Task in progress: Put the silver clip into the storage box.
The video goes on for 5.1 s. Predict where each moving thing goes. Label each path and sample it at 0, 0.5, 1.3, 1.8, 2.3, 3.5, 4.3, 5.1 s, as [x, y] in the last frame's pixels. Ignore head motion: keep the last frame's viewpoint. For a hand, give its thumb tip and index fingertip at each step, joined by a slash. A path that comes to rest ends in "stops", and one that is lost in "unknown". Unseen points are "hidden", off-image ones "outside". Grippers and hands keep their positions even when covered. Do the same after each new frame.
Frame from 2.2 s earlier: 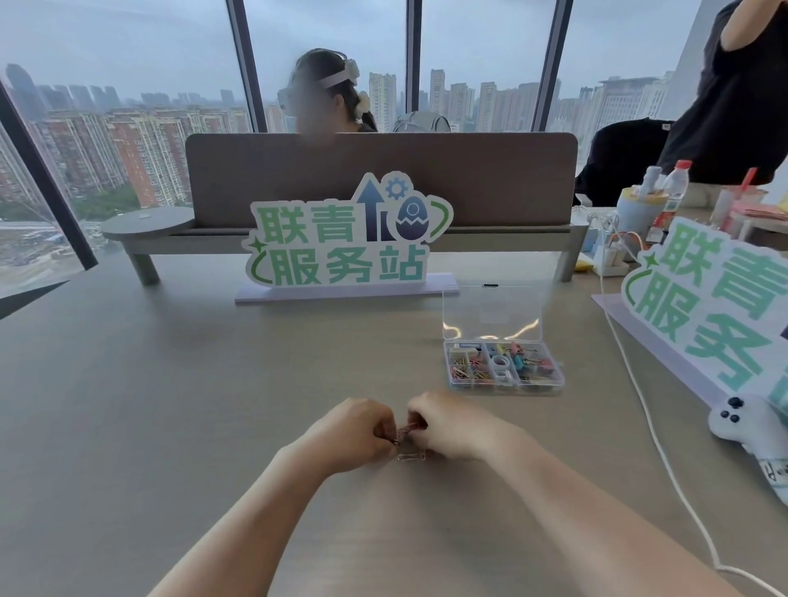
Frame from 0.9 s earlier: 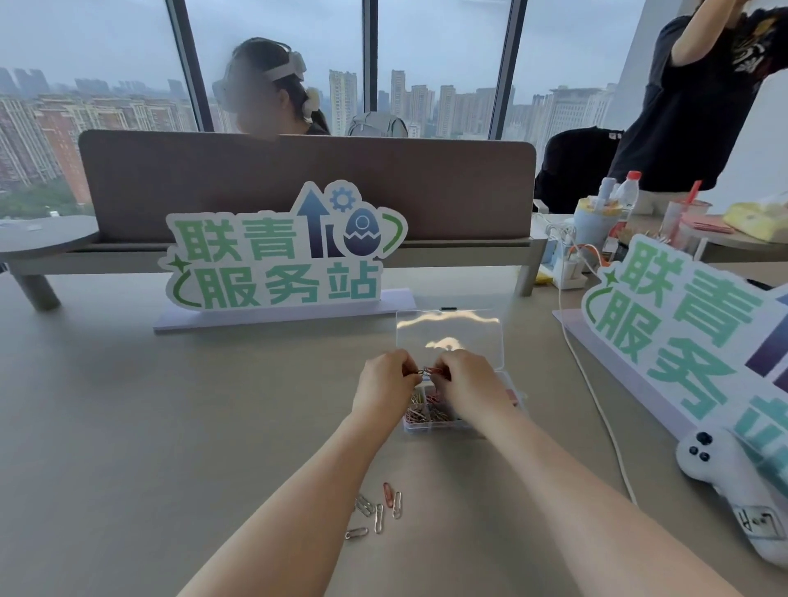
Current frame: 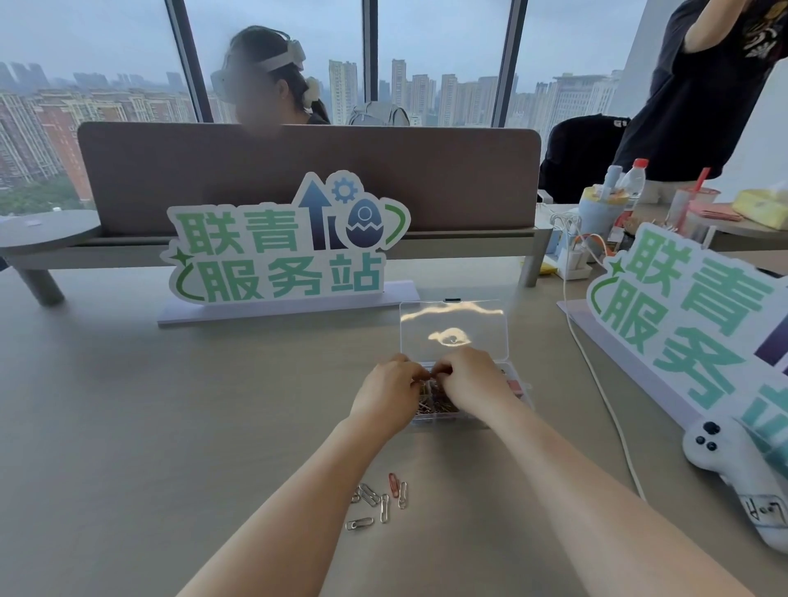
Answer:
bunch of silver paper clips: [373, 503] [373, 503] [368, 498] [375, 484] [377, 486] hidden [355, 496] [360, 507]
left hand: [411, 380]/[430, 375] [400, 379]/[419, 383] [381, 484]/[369, 456] [367, 508]/[366, 481] [364, 517]/[369, 485] [340, 505]/[340, 498] [333, 523]/[341, 514] [338, 521]/[343, 527]
right hand: [446, 373]/[432, 375] [461, 360]/[439, 366] [399, 478]/[395, 463] [385, 492]/[383, 485] [396, 480]/[393, 469] [371, 516]/[372, 501] [383, 502]/[383, 503] [386, 499]/[376, 506]

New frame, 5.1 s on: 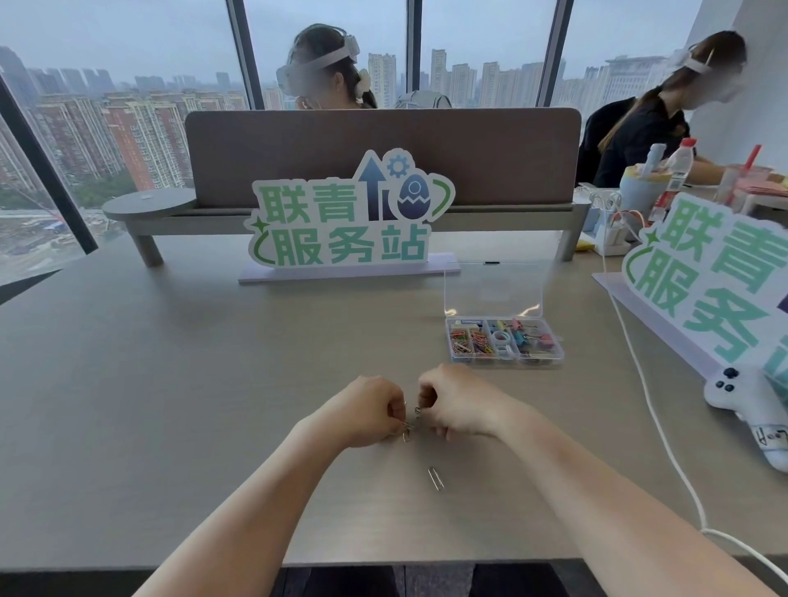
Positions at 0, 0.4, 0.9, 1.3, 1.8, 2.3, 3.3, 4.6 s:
left hand: [395, 422]/[401, 424] [384, 415]/[391, 417] [378, 423]/[388, 426] [400, 429]/[404, 429] [404, 434]/[412, 434] [401, 436]/[404, 440] [388, 424]/[396, 423] [390, 440]/[397, 440]
right hand: [435, 409]/[426, 412] [417, 398]/[395, 392] [416, 411]/[412, 416] [441, 417]/[438, 422] [429, 414]/[431, 425] [435, 413]/[433, 415] [418, 389]/[422, 394] [421, 471]/[446, 467]

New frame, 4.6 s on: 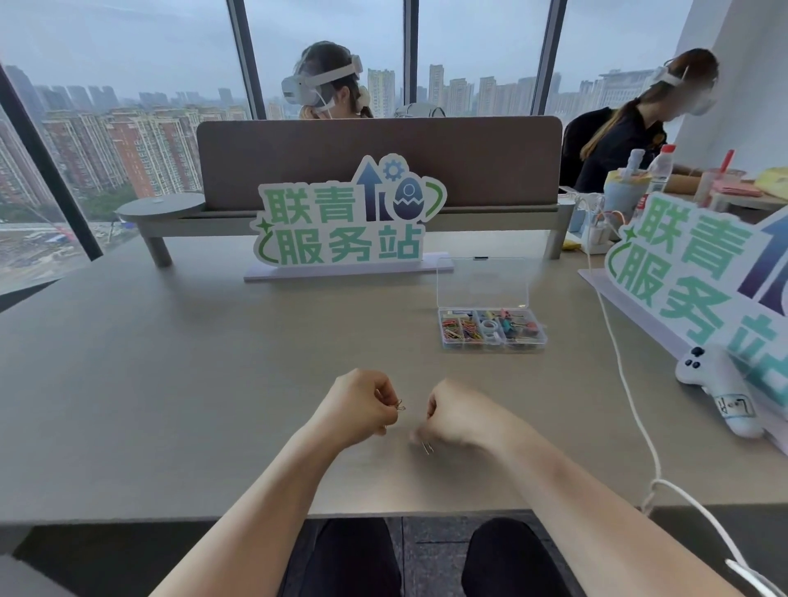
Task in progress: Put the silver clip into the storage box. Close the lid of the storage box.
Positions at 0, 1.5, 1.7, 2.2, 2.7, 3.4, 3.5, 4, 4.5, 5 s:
bunch of silver paper clips: [394, 404] [454, 313] [456, 315] hidden hidden hidden hidden hidden hidden hidden
left hand: [385, 411]/[392, 411] [445, 313]/[447, 310] [451, 314]/[453, 310] [451, 318]/[454, 315] [441, 313]/[452, 317] [450, 332]/[454, 332] [451, 330]/[455, 331] [452, 327]/[454, 330] [448, 319]/[463, 312] [427, 300]/[433, 285]
right hand: [414, 440]/[436, 435] [482, 316]/[471, 323] [483, 313]/[473, 320] [480, 312]/[467, 317] [476, 312]/[467, 316] [480, 311]/[463, 316] [481, 311]/[463, 318] [481, 314]/[465, 313] [472, 309]/[463, 313] [534, 282]/[526, 276]

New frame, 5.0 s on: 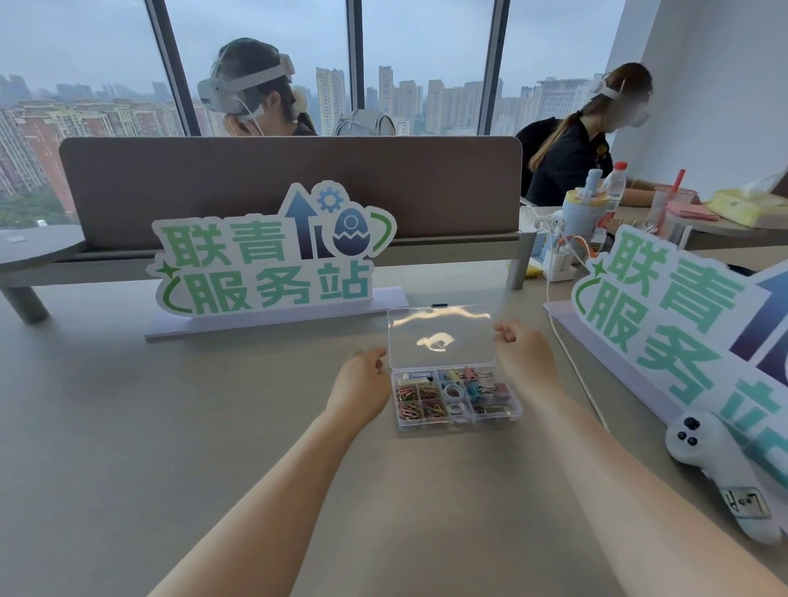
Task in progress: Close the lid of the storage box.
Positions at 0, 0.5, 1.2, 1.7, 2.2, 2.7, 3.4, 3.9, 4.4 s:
clear plastic storage box: [452, 386] [452, 388] [416, 394] [407, 402] [407, 412] stops
left hand: [376, 368]/[383, 345] [386, 365]/[390, 335] [358, 343]/[360, 337] [329, 345]/[350, 354] [355, 388]/[359, 390] [351, 417]/[360, 402] [354, 423]/[350, 396] stops
right hand: [502, 339]/[492, 328] [503, 347]/[490, 337] [475, 350]/[456, 342] [471, 336]/[458, 366] [449, 382]/[447, 389] [445, 408]/[445, 393] [446, 419]/[441, 394] [411, 422]/[435, 406] [407, 438]/[436, 392]

